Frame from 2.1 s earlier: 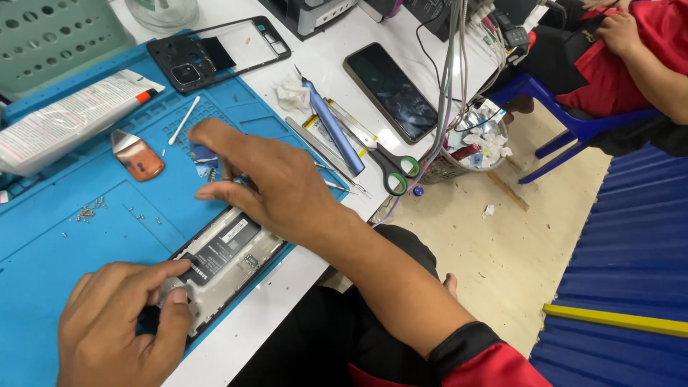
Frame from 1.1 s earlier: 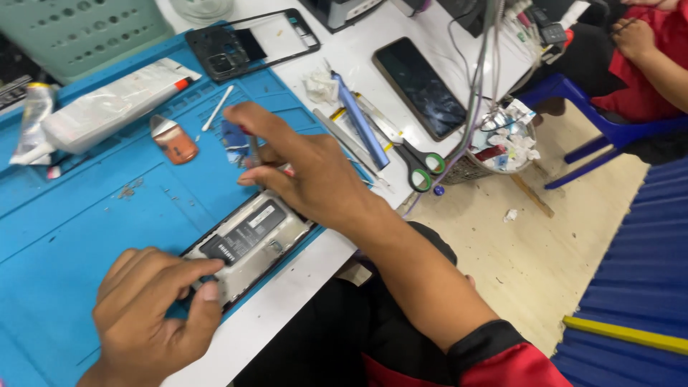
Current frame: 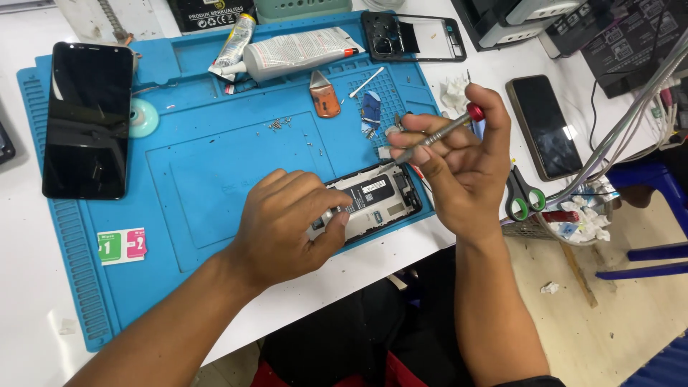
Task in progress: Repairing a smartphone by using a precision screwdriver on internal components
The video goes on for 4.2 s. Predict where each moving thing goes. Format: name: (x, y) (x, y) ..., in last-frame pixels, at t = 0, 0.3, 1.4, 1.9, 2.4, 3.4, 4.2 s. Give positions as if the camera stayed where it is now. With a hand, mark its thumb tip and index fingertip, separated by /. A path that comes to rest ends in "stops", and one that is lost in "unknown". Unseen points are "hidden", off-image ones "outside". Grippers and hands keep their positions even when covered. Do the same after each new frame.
silver precision screwdriver with red cap: (439, 135) (418, 163) (426, 166) (420, 173) (460, 140) (439, 139) (437, 129)
left hand: (345, 209)/(345, 207) (353, 208)/(346, 197) (346, 198)/(352, 192) (346, 198)/(350, 194) (348, 206)/(349, 182) stops
right hand: (419, 151)/(468, 93) (408, 181)/(458, 115) (413, 177)/(480, 128) (402, 185)/(467, 141) (448, 145)/(498, 102) (429, 148)/(470, 101) (432, 129)/(457, 90)

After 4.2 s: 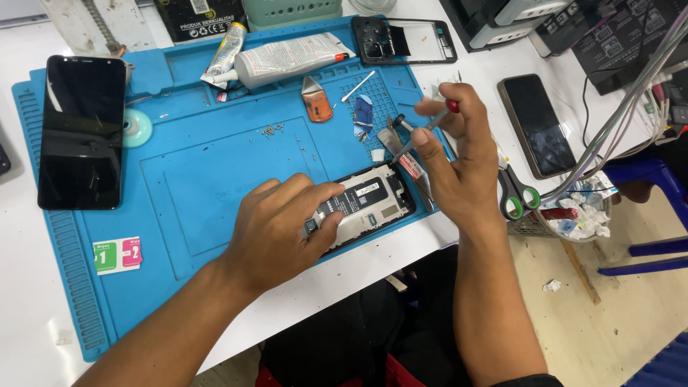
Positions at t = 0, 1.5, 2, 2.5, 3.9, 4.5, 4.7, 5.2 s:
silver precision screwdriver with red cap: (425, 131) (415, 129) (418, 131) (426, 132) (343, 119) (350, 124) (352, 125) (362, 130)
opened smartphone with exposed battery: (354, 210) (353, 211) (336, 196) (337, 198) (335, 210) (337, 209) stops
left hand: (340, 212)/(340, 188) (336, 210)/(338, 191) (334, 207)/(337, 197) (348, 232)/(312, 171) (353, 245)/(305, 194) (353, 245)/(306, 195) (353, 245)/(307, 195) (351, 247)/(311, 188)
right hand: (420, 131)/(443, 92) (388, 140)/(427, 91) (399, 147)/(432, 89) (410, 141)/(451, 90) (349, 116)/(372, 94) (357, 122)/(379, 96) (359, 123)/(379, 95) (369, 124)/(392, 99)

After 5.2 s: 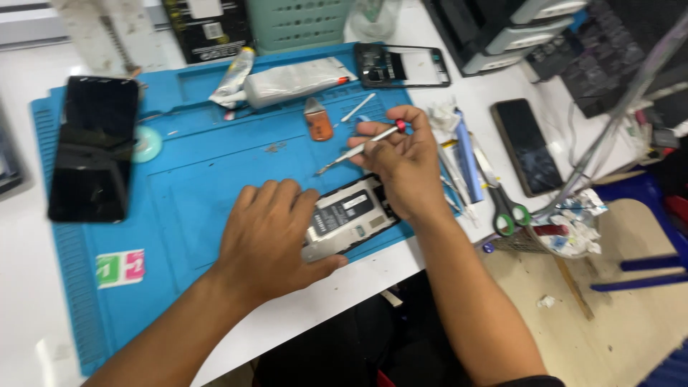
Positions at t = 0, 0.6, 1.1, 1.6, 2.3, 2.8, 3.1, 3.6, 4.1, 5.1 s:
silver precision screwdriver with red cap: (361, 147) (406, 179) (397, 190) (392, 192) (397, 192) (403, 188) (404, 189) (408, 191) (409, 193) (433, 173)
opened smartphone with exposed battery: (340, 220) (320, 215) (347, 220) (341, 221) (349, 219) (353, 213) stops
left hand: (350, 259)/(312, 201) (323, 219)/(293, 177) (343, 212)/(347, 201) (341, 212)/(341, 203) (343, 215)/(344, 209) (352, 207)/(352, 206) (337, 206)/(331, 220) (347, 208)/(352, 200) (349, 208)/(352, 204) (372, 244)/(351, 186)
right hand: (368, 142)/(389, 119) (416, 174)/(428, 142) (406, 185)/(421, 151) (387, 199)/(417, 154) (395, 197)/(428, 160) (401, 193)/(438, 157) (401, 193)/(440, 160) (410, 195)/(451, 163) (406, 197)/(452, 166) (425, 179)/(475, 141)

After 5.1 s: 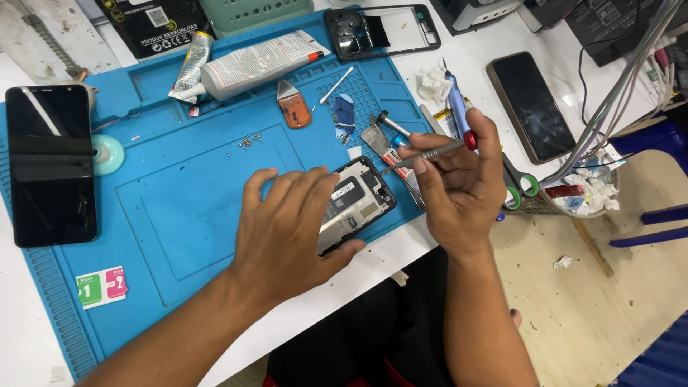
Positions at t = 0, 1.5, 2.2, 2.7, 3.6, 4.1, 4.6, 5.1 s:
silver precision screwdriver with red cap: (426, 156) (405, 136) (405, 139) (397, 143) (410, 158) (398, 176) stops
left hand: (365, 240)/(336, 179) (358, 239)/(333, 181) (358, 240)/(334, 182) (357, 239)/(333, 182) (344, 215)/(337, 192) (335, 206)/(334, 219) (320, 200)/(329, 217) (321, 201)/(331, 216)
right hand: (419, 163)/(472, 115) (383, 141)/(420, 92) (379, 149)/(416, 107) (372, 163)/(407, 103) (393, 172)/(435, 119) (382, 191)/(433, 131) (389, 187)/(456, 134) (384, 190)/(447, 141)

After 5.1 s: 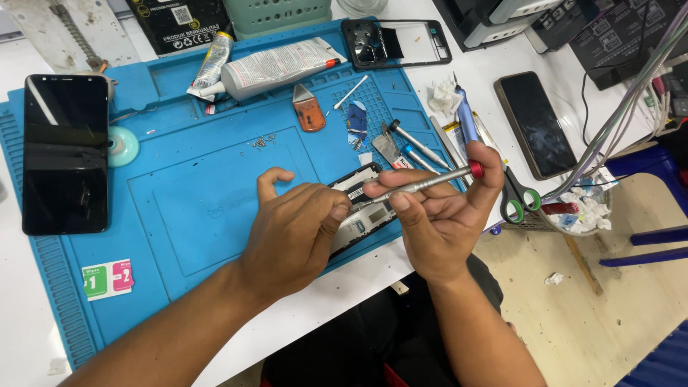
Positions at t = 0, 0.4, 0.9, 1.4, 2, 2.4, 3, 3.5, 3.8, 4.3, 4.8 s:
silver precision screwdriver with red cap: (417, 187) (451, 170) (437, 170) (441, 165) (431, 166) (437, 169) (439, 171) (442, 161) stops
opened smartphone with exposed battery: (345, 212) (345, 213) (349, 210) (346, 215) (331, 211) (334, 210) (348, 213) (350, 213) (350, 212) (361, 211) (362, 211)
left hand: (339, 203)/(345, 219) (376, 241)/(347, 187) (370, 243)/(344, 183) (354, 252)/(329, 184) (338, 246)/(320, 175) (339, 244)/(317, 181) (352, 243)/(331, 181) (359, 247)/(331, 187) (356, 249)/(329, 184) (368, 241)/(339, 182) (373, 235)/(342, 181)
right hand: (399, 196)/(463, 152) (429, 182)/(480, 137) (418, 183)/(462, 136) (420, 179)/(437, 134) (421, 172)/(428, 137) (428, 173)/(434, 136) (403, 182)/(443, 141) (425, 178)/(438, 128) (420, 170)/(446, 130) (443, 170)/(436, 131) (437, 173)/(438, 131)

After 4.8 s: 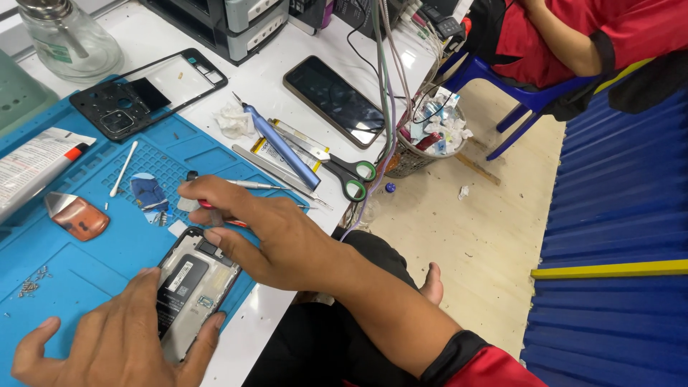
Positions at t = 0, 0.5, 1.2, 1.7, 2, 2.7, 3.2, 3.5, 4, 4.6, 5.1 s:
right hand: (213, 231)/(186, 192) (217, 226)/(186, 194) (212, 228)/(190, 189) (209, 230)/(191, 190) (210, 229)/(191, 190) (212, 228)/(196, 190) (211, 228)/(195, 190) (212, 229)/(195, 192) (212, 232)/(188, 195) (195, 240)/(177, 196) (200, 248)/(179, 193)

